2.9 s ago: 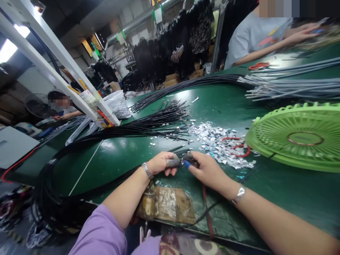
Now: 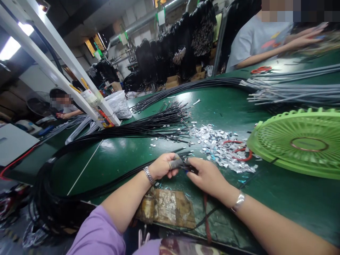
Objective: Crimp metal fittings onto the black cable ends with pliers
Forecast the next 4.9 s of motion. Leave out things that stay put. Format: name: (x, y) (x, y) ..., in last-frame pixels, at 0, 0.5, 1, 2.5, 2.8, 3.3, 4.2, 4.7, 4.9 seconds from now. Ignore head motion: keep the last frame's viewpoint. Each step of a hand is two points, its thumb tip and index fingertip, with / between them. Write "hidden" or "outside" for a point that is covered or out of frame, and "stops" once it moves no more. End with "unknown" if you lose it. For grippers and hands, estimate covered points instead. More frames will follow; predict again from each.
pliers with red strap: (191, 166) (193, 163) hidden (259, 148) (196, 155) (196, 157) (197, 159) (196, 159) (192, 164)
left hand: (187, 161)/(179, 165) (186, 162)/(179, 166) (183, 157)/(174, 162) (180, 156)/(175, 160) (179, 156)/(175, 160) (185, 161)/(178, 165) (185, 162)/(177, 164) (185, 160)/(177, 163) (185, 159)/(176, 162)
right hand: (189, 170)/(191, 172) (189, 165)/(189, 166) unknown

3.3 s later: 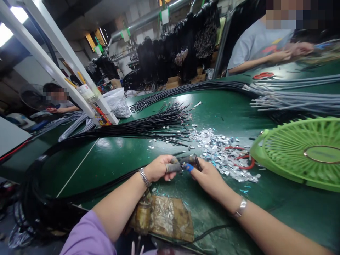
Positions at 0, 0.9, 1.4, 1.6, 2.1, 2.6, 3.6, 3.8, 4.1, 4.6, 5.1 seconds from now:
pliers with red strap: (197, 163) (197, 165) (197, 164) (192, 170) (193, 168) (194, 169) (195, 169) (195, 170) (192, 171) (196, 164) (200, 163)
left hand: (185, 167)/(177, 170) (185, 168)/(176, 169) (185, 166)/(176, 167) (185, 164)/(175, 166) (186, 169)/(176, 170) (185, 173)/(176, 173) (185, 169)/(176, 169) (186, 175)/(176, 173) (185, 171)/(176, 172) (184, 166)/(176, 168) (184, 165)/(176, 169)
right hand: (185, 163)/(184, 167) (187, 163)/(192, 170) (187, 164)/(189, 168) (185, 170)/(188, 175) (188, 170)/(194, 175) (195, 172)/(199, 173) (184, 169)/(189, 174) (184, 176)/(190, 178) (195, 172)/(196, 172) (182, 166)/(185, 170) (188, 164)/(192, 169)

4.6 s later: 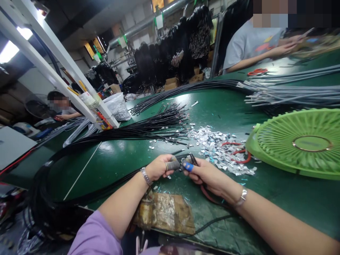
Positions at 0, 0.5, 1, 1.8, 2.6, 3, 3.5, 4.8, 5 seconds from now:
pliers with red strap: (193, 161) (198, 160) (191, 170) (198, 159) (200, 158) stops
left hand: (183, 164)/(175, 167) (183, 162)/(176, 167) (186, 168)/(178, 170) (186, 166)/(178, 169) (185, 170)/(178, 170) (178, 168)/(177, 170) (176, 169)/(177, 169) (182, 165)/(177, 170) (181, 162)/(177, 168)
right hand: (180, 164)/(184, 168) (186, 161)/(190, 166) (193, 170)/(193, 172) (187, 159)/(194, 162) (185, 159)/(187, 162) (184, 163)/(184, 161) (185, 166)/(185, 163) (183, 166)/(186, 161) (184, 165)/(186, 156)

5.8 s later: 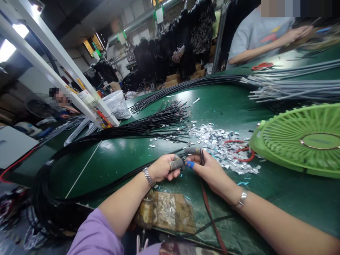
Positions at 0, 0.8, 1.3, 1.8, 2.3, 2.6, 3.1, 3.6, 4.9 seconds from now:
right hand: (185, 161)/(188, 152) (184, 160)/(188, 153) (185, 161)/(190, 159) (185, 161)/(190, 156) (187, 159)/(191, 152) (185, 157)/(190, 150) (185, 158)/(188, 153) (184, 161)/(189, 158) (186, 164)/(190, 160)

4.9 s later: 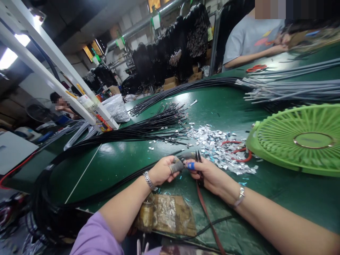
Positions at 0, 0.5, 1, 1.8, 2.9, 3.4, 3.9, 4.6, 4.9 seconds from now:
pliers with red strap: (199, 159) (202, 158) (197, 161) (198, 158) (194, 165) (194, 172) (184, 245) outside outside
small bunch of black cables: (177, 165) (175, 163) (176, 164) (175, 166) (176, 166) (173, 180) outside outside outside
left hand: (187, 163)/(179, 167) (181, 158)/(175, 161) (177, 165)/(179, 167) (183, 164)/(178, 168) (184, 164)/(177, 167) (183, 180)/(175, 179) outside outside outside
right hand: (184, 166)/(189, 162) (185, 162)/(188, 156) (182, 162)/(185, 154) (186, 164)/(185, 158) (187, 165)/(189, 170) (184, 180)/(187, 179) outside (145, 251)/outside (143, 247)/outside

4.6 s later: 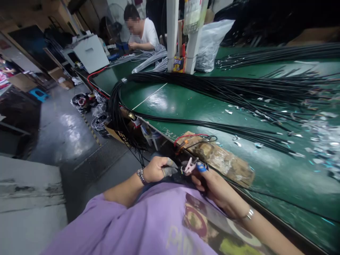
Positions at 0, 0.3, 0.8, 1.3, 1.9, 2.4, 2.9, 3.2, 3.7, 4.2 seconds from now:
pliers with red strap: (202, 176) (202, 174) (200, 174) (206, 179) (265, 161) (312, 146) (286, 142) (287, 141) outside (321, 139)
small bunch of black cables: (171, 169) (173, 169) (175, 170) (171, 172) (144, 158) (148, 158) hidden hidden hidden hidden
small bunch of black cables: (205, 125) (205, 125) (205, 125) (205, 125) (205, 125) (202, 115) (227, 118) (239, 121) (269, 119) (273, 124)
left hand: (181, 172)/(177, 172) (183, 173)/(179, 175) (185, 174)/(180, 176) (179, 179)/(176, 179) (141, 154)/(146, 154) (183, 117)/(187, 115) (236, 125)/(242, 122) (242, 127)/(255, 117) (302, 121)/(268, 134) (298, 135)/(273, 137)
right hand: (196, 162)/(193, 175) (195, 159)/(194, 172) (197, 158)/(194, 172) (202, 165)/(195, 175) (254, 159)/(240, 158) (313, 148)/(296, 147) (299, 147)/(288, 146) (295, 144)/(285, 144) (324, 132)/(314, 137) (293, 130)/(288, 137)

